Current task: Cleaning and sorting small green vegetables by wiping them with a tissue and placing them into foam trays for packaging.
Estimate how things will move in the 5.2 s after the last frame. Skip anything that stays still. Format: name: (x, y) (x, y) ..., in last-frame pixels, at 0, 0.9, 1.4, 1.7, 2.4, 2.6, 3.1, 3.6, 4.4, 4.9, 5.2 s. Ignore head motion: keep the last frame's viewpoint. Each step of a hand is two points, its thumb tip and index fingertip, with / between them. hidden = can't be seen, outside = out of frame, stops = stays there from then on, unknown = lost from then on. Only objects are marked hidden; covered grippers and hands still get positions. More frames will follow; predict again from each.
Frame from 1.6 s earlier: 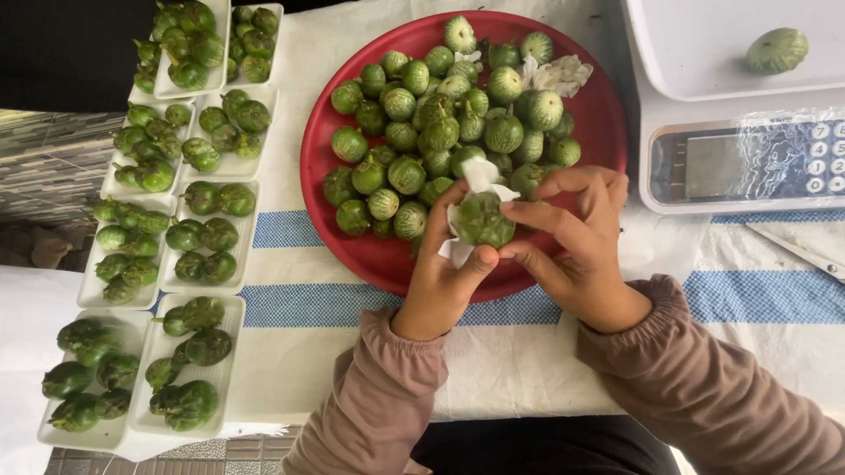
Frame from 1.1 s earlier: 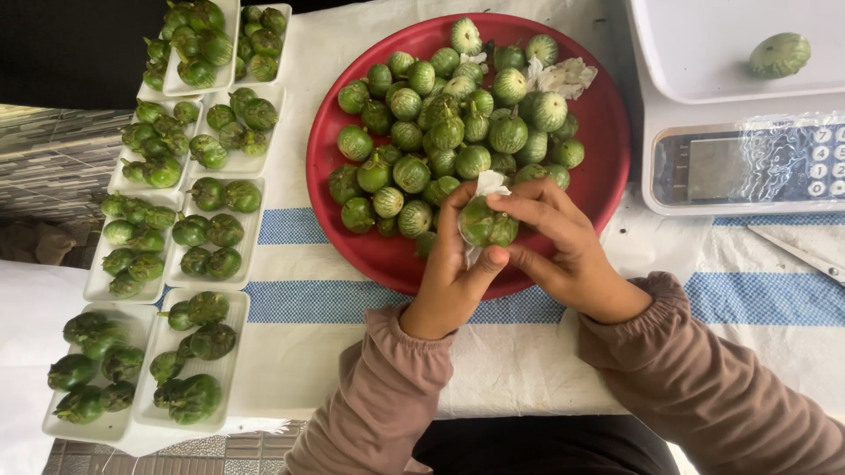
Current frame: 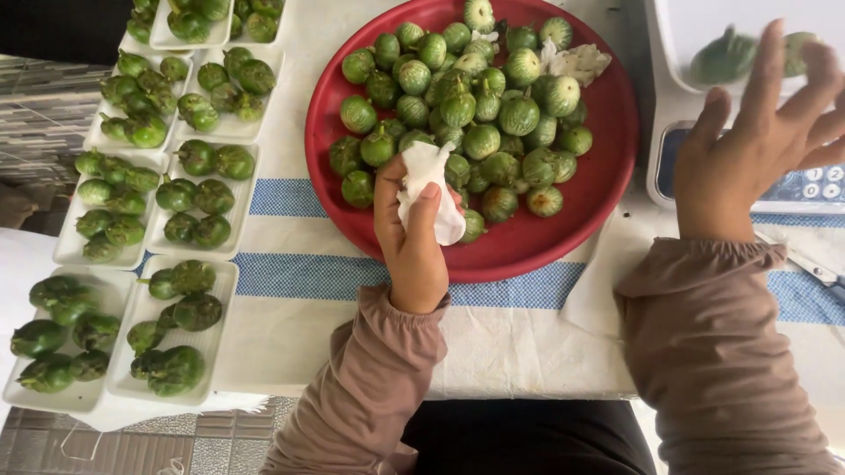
white wiping tissue: (428, 187) (505, 194) (501, 168) (502, 165) (514, 160) (527, 162) (524, 190) (510, 181) (517, 188) stops
small green eggplant: (723, 59) (708, 18) stops
small green eggplant: hidden (561, 208) (525, 186) (523, 182) (499, 179) (503, 187) (513, 185) (521, 178) (516, 192) stops
left hand: (431, 188)/(422, 160) (531, 239)/(502, 178) (479, 189)/(498, 161) (481, 202)/(511, 150) (487, 196)/(494, 143) (487, 199)/(506, 152) (499, 207)/(498, 161) (482, 199)/(494, 182) (487, 188)/(492, 168) (496, 195)/(497, 168) (496, 193)/(501, 165)
right hand: (724, 99)/(767, 27) (558, 226)/(581, 185) (516, 206)/(527, 184) (507, 209)/(542, 176) (549, 189)/(549, 180) (552, 181)/(560, 132) (524, 203)/(528, 165) (534, 197)/(543, 161) (539, 190)/(529, 159) (546, 189)/(545, 176) (542, 188)/(541, 176)

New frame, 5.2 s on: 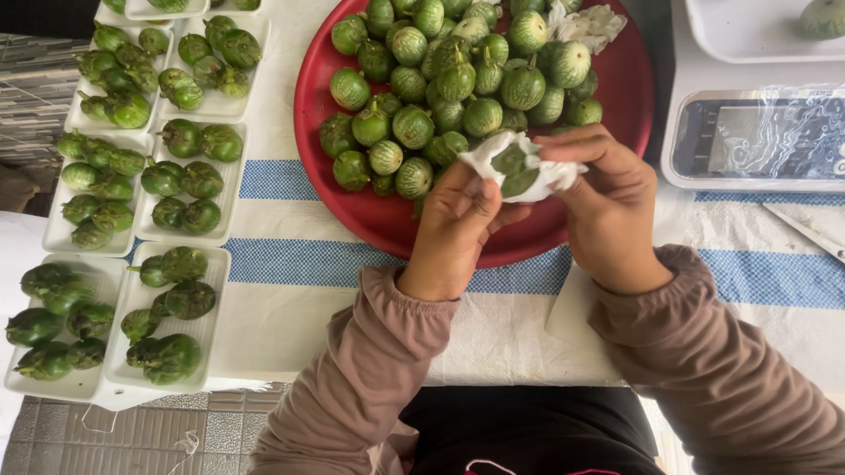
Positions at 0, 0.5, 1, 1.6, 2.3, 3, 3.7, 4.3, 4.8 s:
white wiping tissue: (523, 166) (515, 162) (511, 173) (524, 183) (469, 168) (485, 200) (393, 144) (477, 177) (504, 178)
small green eggplant: (515, 168) (515, 170) (514, 184) (543, 199) (505, 185) (533, 181) outside (784, 23) (784, 23)
small green eggplant: hidden hidden hidden hidden hidden hidden hidden (568, 100) (518, 190)
left hand: (494, 177)/(501, 145) (503, 181)/(496, 142) (519, 194)/(520, 146) (531, 212)/(543, 175) (464, 174)/(472, 174) (486, 174)/(489, 173) (407, 155)/(374, 114) (457, 163)/(470, 122) (511, 222)/(516, 171)
right hand: (545, 170)/(544, 157) (546, 163)/(536, 144) (550, 174)/(531, 168) (546, 177)/(544, 165) (487, 216)/(517, 186) (517, 223)/(561, 148) (706, 18)/outside (556, 132)/(579, 70) (517, 222)/(532, 171)

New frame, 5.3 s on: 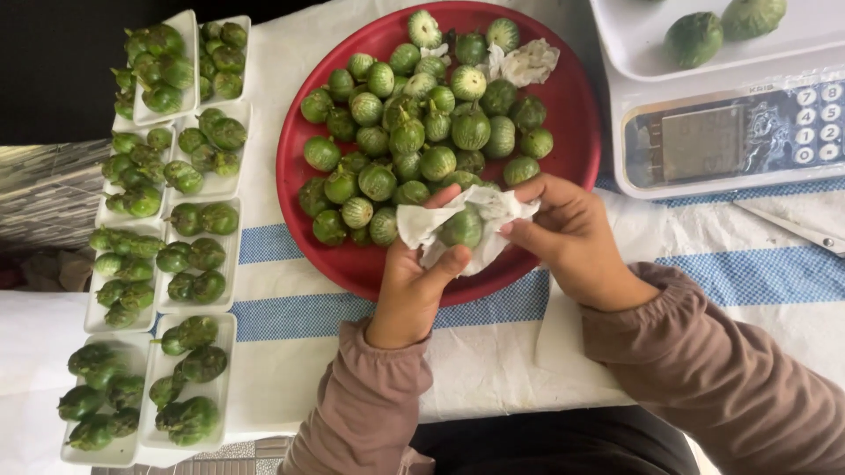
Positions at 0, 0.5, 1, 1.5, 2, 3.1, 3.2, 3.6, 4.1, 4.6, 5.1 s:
white wiping tissue: (469, 222) (450, 238) (467, 232) (469, 210) (493, 215) (494, 219) (513, 191) (482, 190) (499, 188) (519, 188) (492, 204)
small green eggplant: (461, 227) (466, 239) (490, 239) (472, 230) (481, 241) (464, 230) (466, 225) (456, 219) (471, 227) (486, 239) (472, 233)
left hand: (466, 246)/(449, 186) (500, 263)/(461, 209) (482, 256)/(479, 209) (468, 236)/(459, 201) (487, 256)/(477, 201) (478, 238)/(458, 205) (477, 238)/(461, 202) (460, 236)/(441, 196) (475, 241)/(466, 206) (470, 247)/(480, 214) (491, 250)/(465, 206)
right hand: (493, 226)/(499, 204) (492, 235)/(487, 208) (511, 207)/(496, 205) (495, 221)/(507, 211) (504, 218)/(509, 204) (505, 207)/(498, 198) (520, 190)/(511, 179) (481, 247)/(484, 209) (496, 222)/(503, 212) (512, 216)/(507, 200) (493, 228)/(504, 222)

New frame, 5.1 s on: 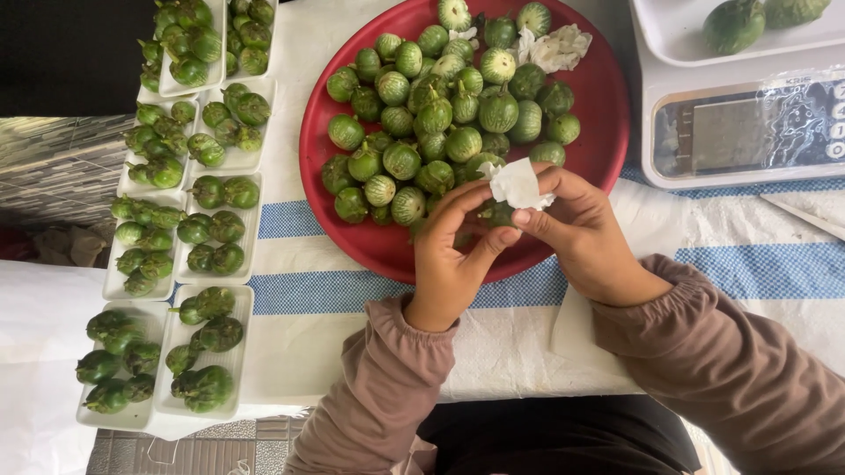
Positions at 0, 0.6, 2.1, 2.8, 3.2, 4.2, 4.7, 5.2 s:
white wiping tissue: (518, 186) (534, 162) (536, 221) (552, 242) (528, 318) (464, 216) (477, 205) (493, 213)
small green eggplant: (499, 211) (512, 208) (501, 218) (659, 109) (778, 27) hidden hidden hidden
small green eggplant: hidden hidden hidden hidden hidden (564, 124) (485, 198) (509, 211)
left hand: (516, 230)/(492, 186) (517, 232)/(494, 189) (486, 234)/(487, 163) (528, 262)/(529, 233) (533, 321)/(515, 315) (449, 207)/(458, 184) (490, 225)/(491, 184) (507, 240)/(493, 199)
right hand: (517, 211)/(528, 205) (527, 197)/(531, 181) (504, 243)/(515, 204) unknown

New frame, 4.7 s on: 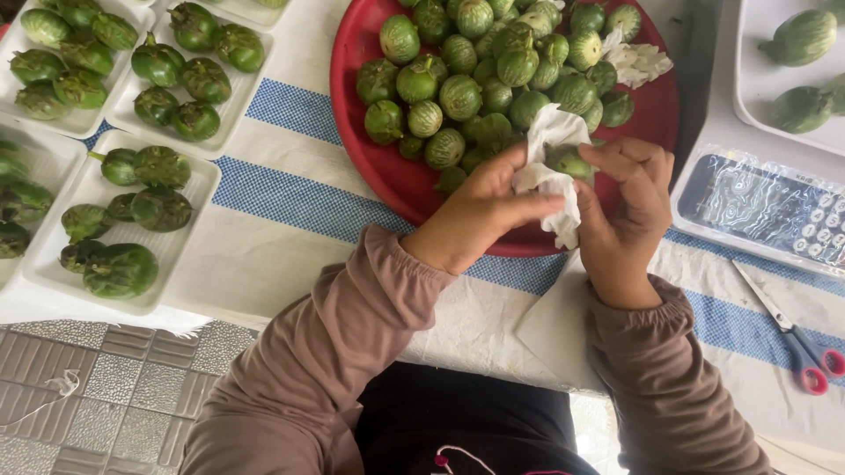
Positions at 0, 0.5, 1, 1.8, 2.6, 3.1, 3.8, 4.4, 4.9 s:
white wiping tissue: (552, 169) (563, 183) (556, 182) (560, 178) (538, 158) (537, 167) (529, 157) (548, 166) (579, 203)
small green eggplant: (570, 164) (580, 187) (568, 193) (585, 198) (555, 190) (541, 195) (555, 181) (570, 180) (757, 133)
left hand: (563, 194)/(571, 154) (579, 214)/(578, 168) (552, 177)/(566, 142) (575, 201)/(577, 152) (543, 155)/(549, 144) (548, 164)/(547, 163) (532, 147)/(538, 152) (552, 180)/(554, 173) (570, 199)/(582, 192)
right hand: (571, 178)/(582, 146) (620, 172)/(599, 160) (587, 186)/(590, 165) (616, 162)/(623, 150) (540, 208)/(565, 157) (521, 216)/(557, 175) (554, 203)/(572, 157) (544, 201)/(588, 166) (749, 139)/(805, 138)

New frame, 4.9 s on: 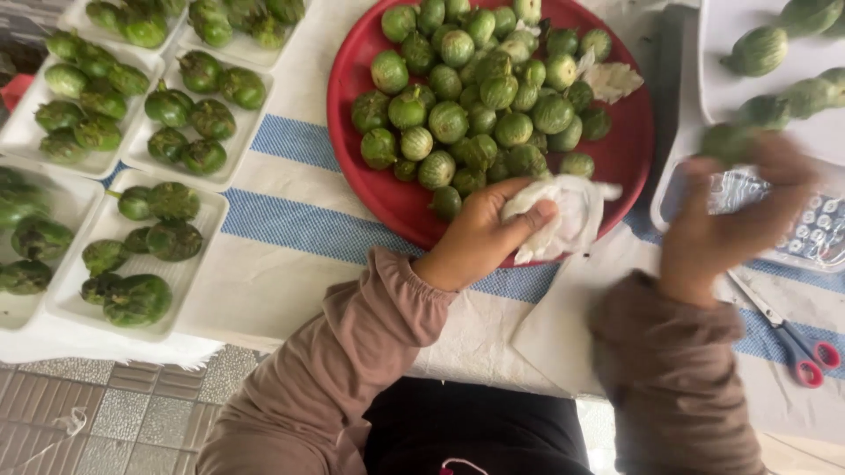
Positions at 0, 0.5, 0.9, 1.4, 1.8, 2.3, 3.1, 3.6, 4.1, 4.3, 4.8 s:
white wiping tissue: (565, 215) (559, 283) (517, 190) (516, 178) (509, 175) (525, 173) (526, 174) (527, 164) (522, 167) (517, 177) (529, 177)
small green eggplant: (729, 142) (808, 85) (817, 52) (817, 52) (817, 52) (817, 52) hidden hidden hidden hidden hidden
small green eggplant: hidden hidden hidden (630, 163) (535, 193) (543, 190) (562, 171) (548, 171) (549, 170) (548, 171) (566, 165)
left hand: (556, 212)/(568, 205) (575, 251)/(588, 248) (498, 139)/(519, 148) (511, 170)/(511, 146) (489, 198)/(509, 163) (526, 201)/(524, 154) (516, 175)/(543, 134) (532, 169)/(539, 132) (540, 175)/(538, 135) (534, 177)/(529, 141) (539, 182)/(538, 146)
right hand: (714, 150)/(762, 147) (749, 119)/(770, 99) (540, 124)/(554, 101) (603, 191)/(639, 155) (583, 212)/(569, 170) (587, 174)/(575, 144) (577, 186)/(558, 146) (553, 193)/(564, 138) (567, 186)/(565, 142) (569, 187)/(572, 137) (548, 189)/(577, 136)

